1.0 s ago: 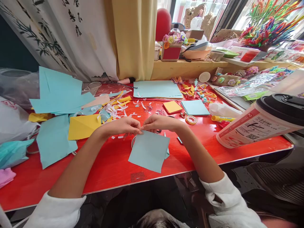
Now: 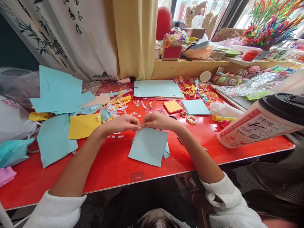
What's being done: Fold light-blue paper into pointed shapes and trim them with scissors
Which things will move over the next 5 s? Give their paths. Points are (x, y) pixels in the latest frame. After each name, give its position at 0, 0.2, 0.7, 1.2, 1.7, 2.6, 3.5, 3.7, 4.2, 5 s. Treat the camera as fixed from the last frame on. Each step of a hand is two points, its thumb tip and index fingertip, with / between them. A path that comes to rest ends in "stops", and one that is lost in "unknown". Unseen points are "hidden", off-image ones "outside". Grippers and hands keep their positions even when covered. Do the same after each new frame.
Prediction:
light-blue paper sheet: (148, 146) (148, 146) (147, 146) (146, 143) (145, 140) (144, 133) (142, 131) stops
left hand: (143, 129)/(137, 132) (143, 130)/(136, 131) (142, 128)/(139, 130) (144, 128)/(136, 128) (142, 126)/(137, 126) (142, 121)/(137, 123) (141, 118)/(137, 123) (142, 119)/(138, 123) (142, 119)/(138, 125) (143, 118)/(139, 122)
right hand: (142, 126)/(146, 129) (142, 127)/(147, 130) (140, 126)/(146, 129) (142, 123)/(143, 126) (141, 122)/(142, 124) (142, 117)/(142, 119) (142, 116)/(142, 118) (143, 116)/(143, 118) (144, 117)/(143, 121) (145, 117)/(143, 119)

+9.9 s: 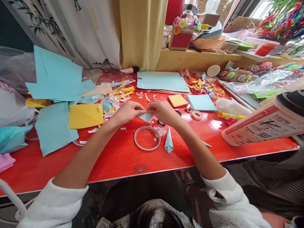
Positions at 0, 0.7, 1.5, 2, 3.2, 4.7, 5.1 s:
light-blue paper sheet: (146, 116) (145, 114) (146, 114) (155, 98) (146, 99) (149, 86) (160, 87)
thin white tape roll: (147, 138) (147, 138) (147, 138) (147, 138) (150, 108) (151, 116) (158, 108)
left hand: (147, 112)/(145, 114) (145, 110)/(141, 117) (147, 113)/(145, 115) (144, 123)/(138, 121) (146, 100)/(145, 103) (142, 92)/(146, 94) (83, 50)/(98, 53)
right hand: (152, 110)/(148, 114) (150, 110)/(146, 113) (150, 115)/(148, 118) (158, 100)/(155, 104) (151, 103)/(145, 108) (152, 95)/(148, 102) (160, 90)/(160, 97)

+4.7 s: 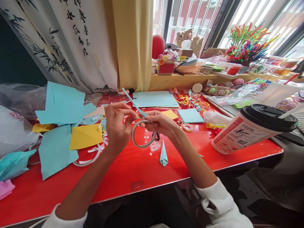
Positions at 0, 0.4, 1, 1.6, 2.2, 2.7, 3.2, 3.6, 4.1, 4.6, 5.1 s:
light-blue paper sheet: (140, 110) (150, 108) (146, 110) (142, 112) (139, 115) (139, 114) stops
thin white tape roll: (143, 134) (150, 125) hidden hidden hidden hidden (148, 127) (148, 126) hidden hidden hidden
left hand: (135, 115)/(138, 117) (91, 92)/(102, 91) (140, 117)/(145, 111) (140, 117)/(141, 117) (141, 118)/(142, 120) (141, 118)/(142, 119) (140, 120)/(142, 119) (141, 120)/(142, 120) (143, 119)/(142, 119) (140, 119)/(143, 116) (138, 117)/(138, 116)
right hand: (143, 117)/(140, 122) (151, 110)/(151, 116) (149, 112)/(145, 117) (147, 114)/(144, 119) (144, 117)/(142, 121) (144, 117)/(141, 123) (144, 115)/(141, 124) (144, 115)/(142, 124) (145, 116)/(141, 120) stops

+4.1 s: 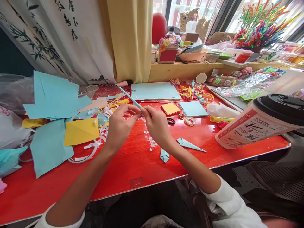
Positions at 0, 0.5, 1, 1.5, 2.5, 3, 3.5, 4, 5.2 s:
light-blue paper sheet: (137, 104) (138, 103) (137, 105) (139, 103) (139, 105) (139, 105) (139, 106) (141, 105) (137, 117)
left hand: (142, 112)/(141, 112) (138, 112)/(141, 109) (136, 111)/(135, 109) (141, 116)/(141, 112) (139, 111)/(137, 106) (141, 117)/(142, 113) (140, 115)/(140, 114) (121, 110)/(121, 108) (131, 117)/(134, 116)
right hand: (143, 109)/(139, 114) (143, 108)/(138, 112) (143, 108)/(140, 114) (145, 107)/(141, 112) (145, 108)/(142, 114) (145, 109)/(142, 115) (144, 109)/(142, 116) (145, 106)/(144, 116) (139, 114)/(139, 125)

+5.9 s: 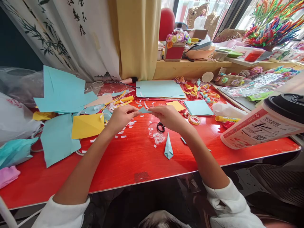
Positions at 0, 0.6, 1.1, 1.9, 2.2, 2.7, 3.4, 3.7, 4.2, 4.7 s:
light-blue paper sheet: (143, 111) (144, 113) (148, 118) (140, 109) (140, 111) (144, 124) (146, 125) (149, 120) (198, 122) (231, 147)
light-blue folded pointed paper piece: (184, 141) (184, 141) (184, 141) (184, 141) (184, 141) (184, 141) (184, 141) (184, 141) (184, 141) (197, 143)
left hand: (143, 112)/(140, 115) (146, 113)/(143, 117) (146, 119)/(140, 121) (144, 108)/(142, 110) (144, 109)/(141, 112) (142, 107)/(139, 110) (142, 110)/(133, 115) (142, 107)/(140, 115) (154, 114)/(157, 112) (191, 142)/(194, 143)
right hand: (153, 112)/(146, 113) (150, 113)/(145, 115) (147, 120)/(145, 114) (137, 117)/(138, 122) (139, 117)/(140, 125) (138, 118)/(139, 126) (137, 122)/(141, 128) (143, 121)/(146, 127) (199, 126)/(193, 129) (227, 141)/(221, 145)

